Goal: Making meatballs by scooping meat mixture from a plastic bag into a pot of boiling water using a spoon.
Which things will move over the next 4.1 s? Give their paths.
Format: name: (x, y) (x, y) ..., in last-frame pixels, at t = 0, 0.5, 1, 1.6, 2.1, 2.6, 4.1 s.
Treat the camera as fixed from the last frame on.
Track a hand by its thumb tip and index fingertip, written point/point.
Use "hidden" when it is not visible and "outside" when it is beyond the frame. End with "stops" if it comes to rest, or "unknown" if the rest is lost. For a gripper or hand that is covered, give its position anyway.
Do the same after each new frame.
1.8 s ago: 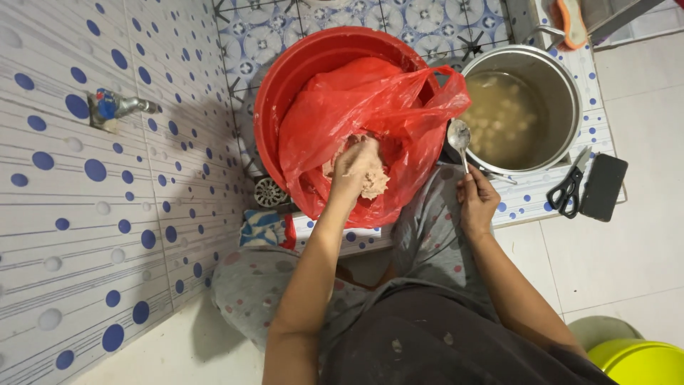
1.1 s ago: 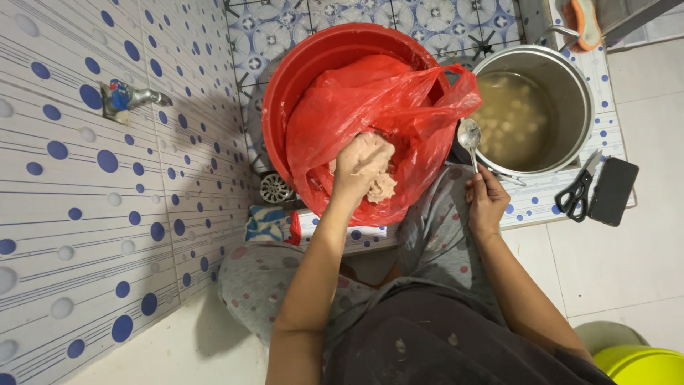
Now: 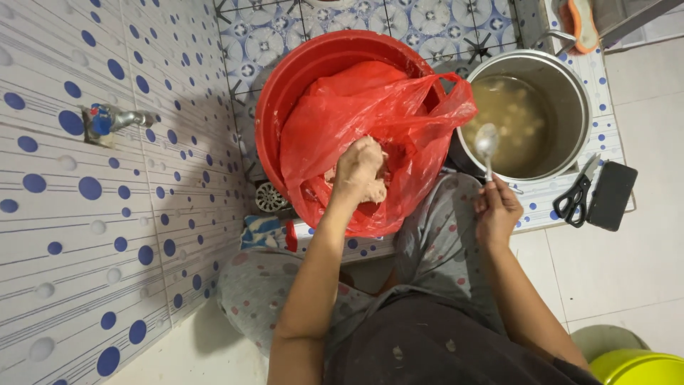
metal spoon: (487, 153) (464, 128) (402, 141) (401, 172) (517, 129) (544, 120) (461, 148)
handful of pink meat paste: (370, 173) (373, 168) (374, 159) (363, 163) (344, 172) (351, 173) (362, 176)
pink meatball: hidden (364, 149) (367, 146) (384, 164) (509, 120) hidden hidden
left hand: (388, 156)/(381, 157) (397, 152)/(383, 154) (393, 153)/(385, 147) (376, 161)/(374, 158) (360, 186)/(347, 167) (364, 174)/(354, 177) (373, 154)/(363, 165)
right hand: (491, 183)/(491, 173) (479, 163)/(480, 150) (441, 171)/(428, 159) (433, 179)/(426, 174) (525, 142)/(525, 137) (548, 147)/(549, 136) (469, 174)/(468, 164)

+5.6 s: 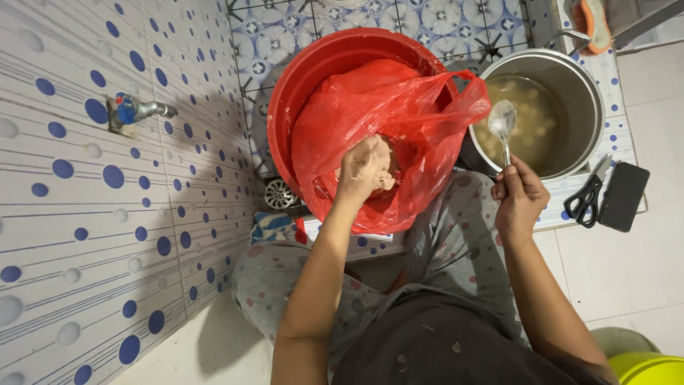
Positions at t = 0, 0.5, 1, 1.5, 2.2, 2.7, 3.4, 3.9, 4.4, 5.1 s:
metal spoon: (504, 135) (412, 149) (411, 174) (521, 137) (424, 189) (419, 196) (462, 158) (465, 158) (465, 156) (484, 152)
handful of pink meat paste: (375, 166) (385, 176) (370, 162) (376, 173) (378, 169) (379, 163) (379, 175) stops
pink meatball: hidden (375, 156) (393, 164) (511, 129) hidden hidden hidden hidden hidden hidden
left hand: (387, 145)/(386, 151) (404, 167)/(394, 166) (390, 167)/(389, 159) (384, 166)/(382, 164) (367, 136)/(375, 146) (398, 154)/(386, 155) (397, 164)/(391, 153) (396, 163)/(390, 160) (395, 172)/(384, 163) (400, 159)/(391, 160)
right hand: (510, 167)/(510, 157) (450, 178)/(437, 169) (446, 185)/(436, 178) (533, 150)/(530, 142) (442, 199)/(436, 193) (441, 205)/(432, 199) (470, 179)/(467, 171) (473, 178)/(469, 169) (473, 176)/(469, 168) (491, 174)/(489, 166)

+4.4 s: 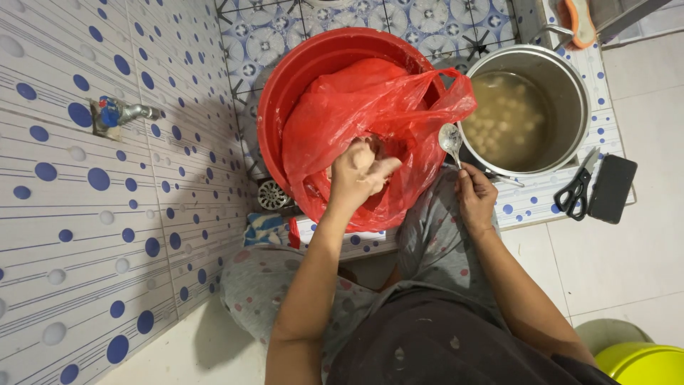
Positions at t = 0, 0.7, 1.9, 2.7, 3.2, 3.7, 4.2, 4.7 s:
metal spoon: (454, 151) (473, 146) (436, 162) (504, 114) (407, 184) (423, 190) (428, 179) (433, 177)
pink meatball: (362, 157) (365, 155) (421, 152) hidden hidden hidden hidden hidden
left hand: (384, 167)/(373, 158) (389, 154)/(379, 155) (379, 159)/(377, 160) (387, 148)/(370, 157) (400, 158)/(393, 156) (374, 151)/(367, 155) (374, 152)/(363, 159) (386, 152)/(376, 147)
right hand: (463, 170)/(459, 163) (480, 167)/(477, 159) (463, 175)/(461, 187) (522, 147)/(514, 140) (426, 194)/(416, 190) (445, 204)/(437, 199) (449, 195)/(443, 187) (454, 190)/(447, 184)

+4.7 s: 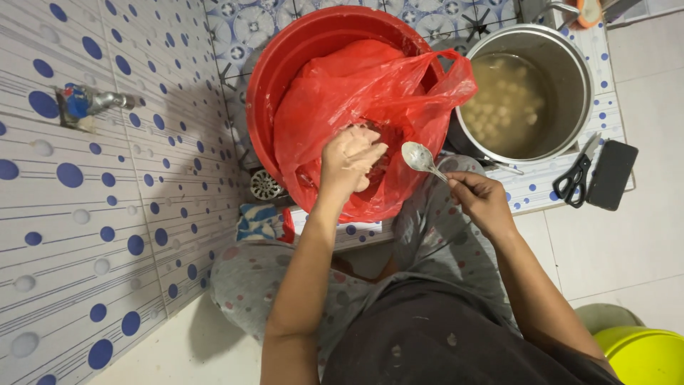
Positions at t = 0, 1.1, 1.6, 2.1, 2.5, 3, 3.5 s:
metal spoon: (430, 167) (434, 156) (390, 143) (396, 164) (511, 118) (508, 91) (399, 178)
pink meatball: hidden hidden (357, 148) (380, 157) (501, 110) hidden hidden
left hand: (381, 142)/(370, 136) (373, 140)/(368, 146) (380, 151)/(375, 156) (374, 154)/(372, 151) (372, 153)/(365, 155) (380, 134)/(362, 146) (393, 156)/(385, 152)
right hand: (452, 180)/(444, 174) (458, 171)/(453, 164) (423, 168)/(409, 160) (429, 174)/(419, 169) (524, 133)/(520, 126) (522, 120)/(517, 113) (418, 182)/(408, 182)

